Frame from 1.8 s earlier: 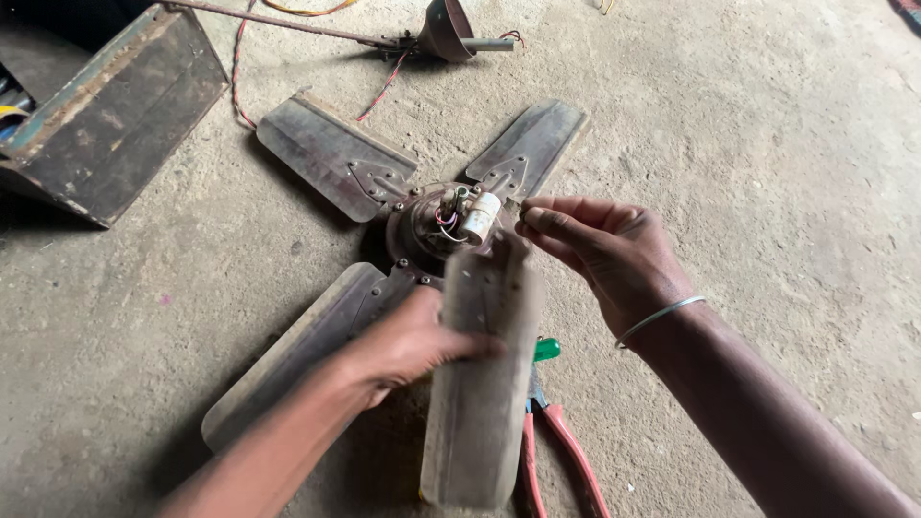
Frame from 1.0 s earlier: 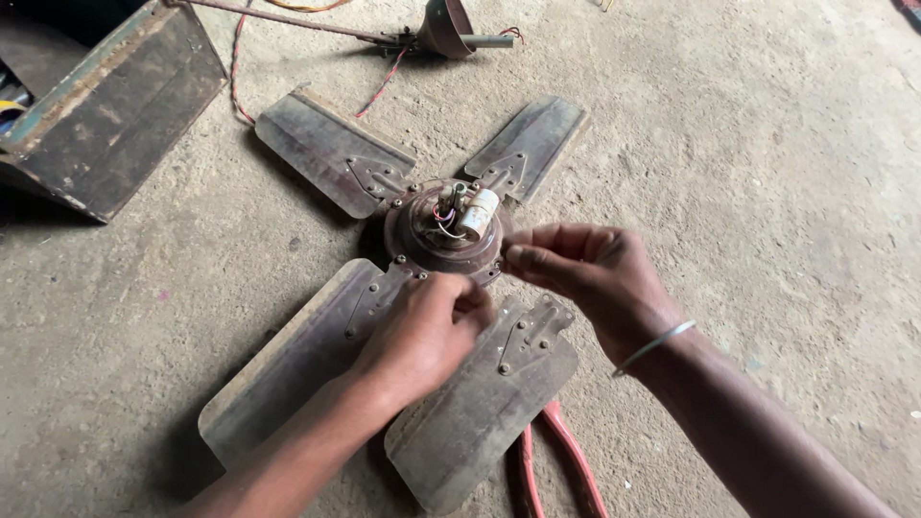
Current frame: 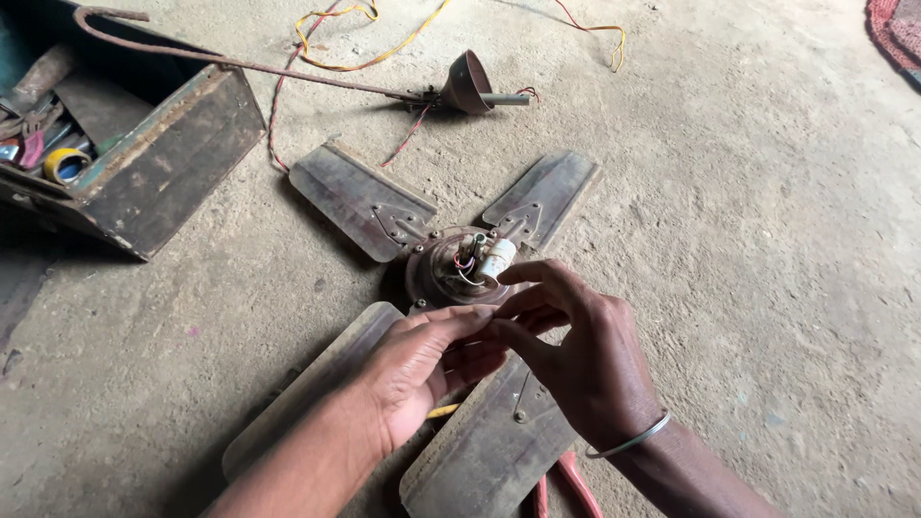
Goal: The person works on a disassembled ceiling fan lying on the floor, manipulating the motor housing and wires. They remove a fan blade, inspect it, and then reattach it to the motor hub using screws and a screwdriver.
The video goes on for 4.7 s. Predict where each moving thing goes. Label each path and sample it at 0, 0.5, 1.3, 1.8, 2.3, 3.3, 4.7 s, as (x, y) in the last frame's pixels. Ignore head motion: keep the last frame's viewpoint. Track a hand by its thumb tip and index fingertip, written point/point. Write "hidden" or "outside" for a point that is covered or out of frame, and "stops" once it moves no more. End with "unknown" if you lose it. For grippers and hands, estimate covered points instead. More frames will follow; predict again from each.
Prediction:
small screw with washer: (489, 317) (498, 311) (496, 299) (495, 291) hidden hidden hidden
left hand: (482, 315)/(495, 312) (480, 311)/(491, 307) (463, 279)/(477, 296) (473, 290)/(485, 291) (460, 278)/(462, 302) (403, 321)/(418, 304) (392, 347)/(402, 279)
right hand: (498, 331)/(508, 277) (502, 327)/(502, 286) (515, 308)/(513, 275) (512, 303)/(511, 275) (497, 304)/(492, 281) (446, 348)/(439, 332) (446, 353)/(438, 338)

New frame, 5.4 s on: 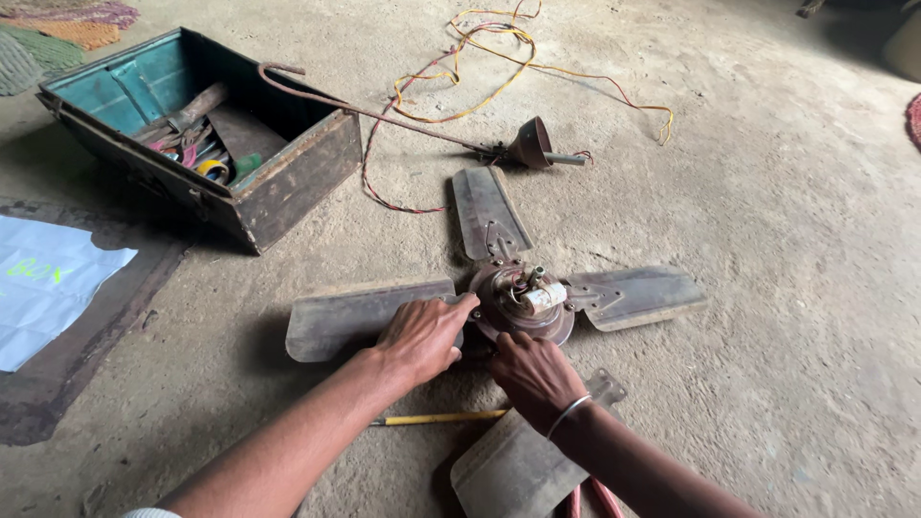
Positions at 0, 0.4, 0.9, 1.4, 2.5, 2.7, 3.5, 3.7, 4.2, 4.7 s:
small screw with washer: hidden hidden hidden hidden (547, 306) (548, 305) (541, 327) hidden hidden hidden
left hand: (451, 352)/(464, 304) (449, 346)/(466, 301) (447, 345)/(462, 302) (457, 345)/(466, 298) (541, 304)/(545, 311) (544, 305)/(551, 312) (532, 325)/(536, 331) (539, 318)/(548, 329) (537, 317)/(559, 333) (545, 312)/(570, 330)
right hand: (510, 374)/(513, 377) (506, 380)/(504, 370) (505, 383)/(513, 381) (494, 365)/(495, 370) (560, 314)/(555, 308) (557, 313)/(553, 306) (553, 332)/(554, 324) (550, 332)/(554, 324) (557, 339)/(553, 328) (556, 342)/(555, 328)

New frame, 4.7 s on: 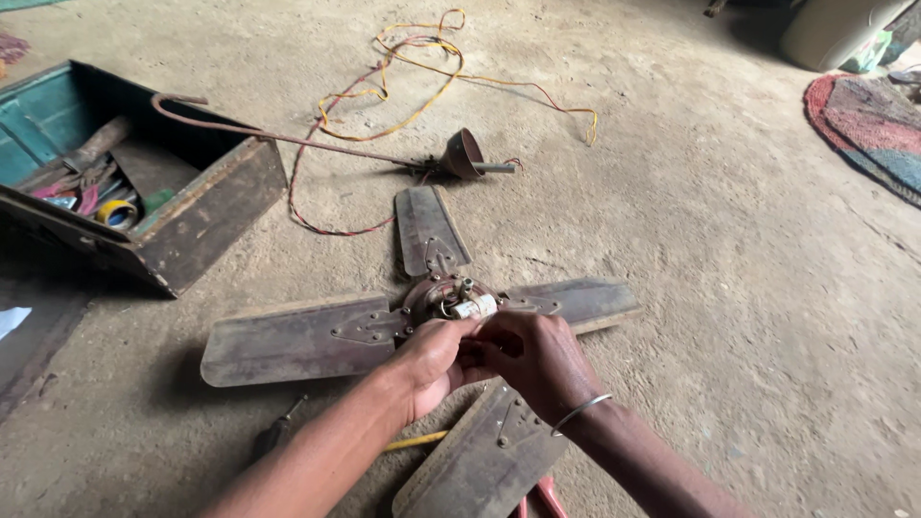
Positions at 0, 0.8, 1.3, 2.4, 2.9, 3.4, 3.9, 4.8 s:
detached metal fan blade: (482, 458) (482, 458) (482, 458) (482, 458) (489, 448) (492, 421) (524, 309) (542, 233)
left hand: (477, 320)/(503, 334) (616, 358)/(631, 379) (637, 444)/(636, 449) (527, 380)/(525, 372) (506, 403)/(492, 372) (501, 353)/(499, 369) (516, 227)/(511, 233) (535, 187)/(541, 204)
right hand: (483, 349)/(483, 335) (606, 387)/(605, 380) (625, 444)/(619, 434) (592, 391)/(601, 391) (559, 395)/(560, 394) (578, 341)/(576, 337) (597, 288)/(565, 257) (632, 197)/(584, 172)

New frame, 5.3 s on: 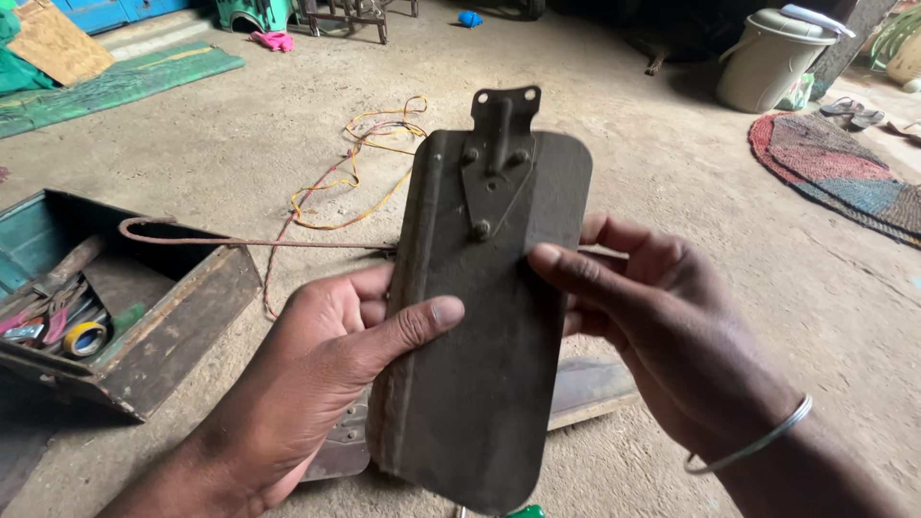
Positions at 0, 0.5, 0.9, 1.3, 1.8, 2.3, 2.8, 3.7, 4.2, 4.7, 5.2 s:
detached metal fan blade: (482, 309) (512, 249) (483, 231) (486, 202) (491, 205) (467, 211) (475, 214) (502, 210) (501, 216) (505, 224) (494, 235)
left hand: (448, 306)/(466, 300) (511, 307)/(491, 240) (411, 286)/(480, 268) (377, 306)/(452, 279) (416, 236)/(444, 259) (420, 76)/(423, 73) (448, 75)/(449, 82) (476, 84)/(469, 88) (471, 82)/(474, 87) (468, 90)/(476, 96) (476, 99)/(478, 98)
right hand: (550, 264)/(537, 267) (527, 190)/(498, 199) (566, 143)/(561, 118) (569, 89)/(535, 68) (544, 113)/(526, 79) (508, 137)/(493, 93) (533, 116)/(516, 87) (554, 91)/(545, 76) (554, 96)/(540, 85) (563, 114)/(555, 87) (549, 120)/(546, 100)

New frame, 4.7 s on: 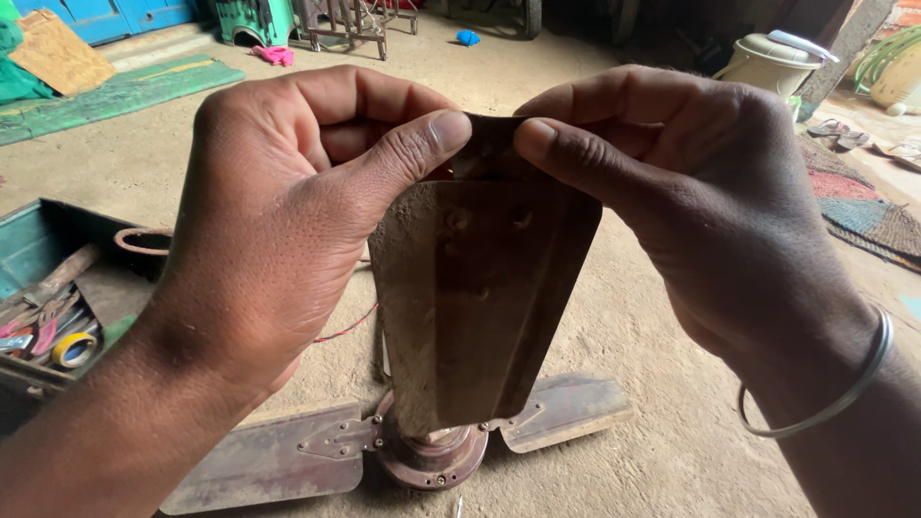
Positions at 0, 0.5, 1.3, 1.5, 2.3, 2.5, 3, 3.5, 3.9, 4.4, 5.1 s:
detached metal fan blade: (478, 283) (478, 286) (457, 308) (459, 311) (473, 323) (453, 303) (433, 267) (434, 379) (434, 439) outside outside
left hand: (450, 129)/(459, 133) (457, 138)/(461, 134) (443, 164)/(439, 165) (443, 176)/(439, 175) (464, 233)/(474, 233) (404, 185)/(407, 189) (307, 227)/(306, 216) (341, 404)/(351, 382) (338, 469)/(328, 440) outside outside
right hand: (546, 151)/(539, 121) (533, 156)/(531, 133) (511, 182)/(510, 161) (510, 183)/(509, 167) (537, 168)/(532, 165) (495, 254)/(482, 230) (517, 277)/(509, 269) (508, 397)/(496, 388) (508, 454)/(493, 440) outside/(511, 505) outside

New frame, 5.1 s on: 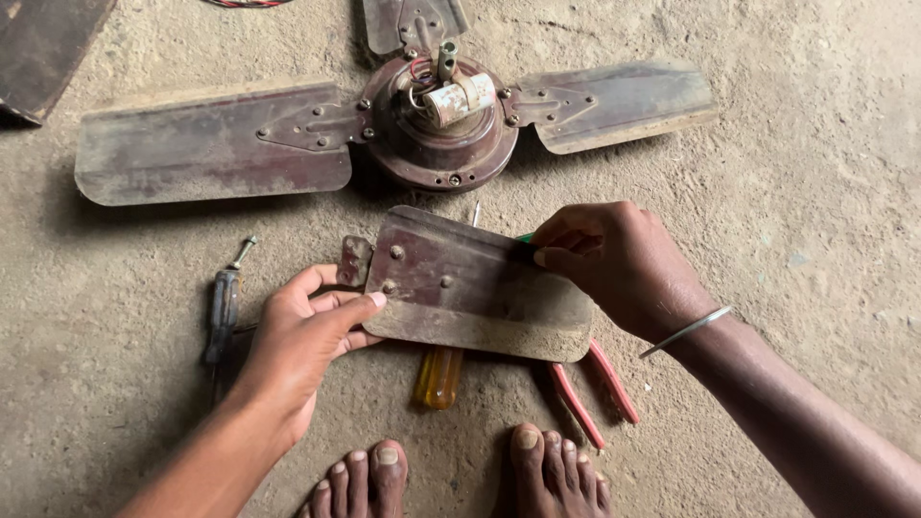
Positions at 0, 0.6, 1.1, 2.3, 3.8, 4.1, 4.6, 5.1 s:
ceiling fan motor with three blades: (439, 122) (439, 122) (439, 122) (429, 95) (405, 63) (406, 60) (402, 68) (398, 67)
left hand: (379, 298)/(351, 273) (388, 285)/(353, 260) (381, 154)/(363, 113) (454, 167)/(393, 15) (421, 134)/outside (422, 135)/outside (418, 135)/(351, 1) (407, 124)/(352, 26)
right hand: (542, 260)/(534, 246) (546, 249)/(568, 242) (542, 160)/(550, 150) (497, 114)/(505, 113) (459, 78)/(455, 91) (459, 82)/(455, 79) (493, 139)/(497, 52) (502, 159)/(511, 85)

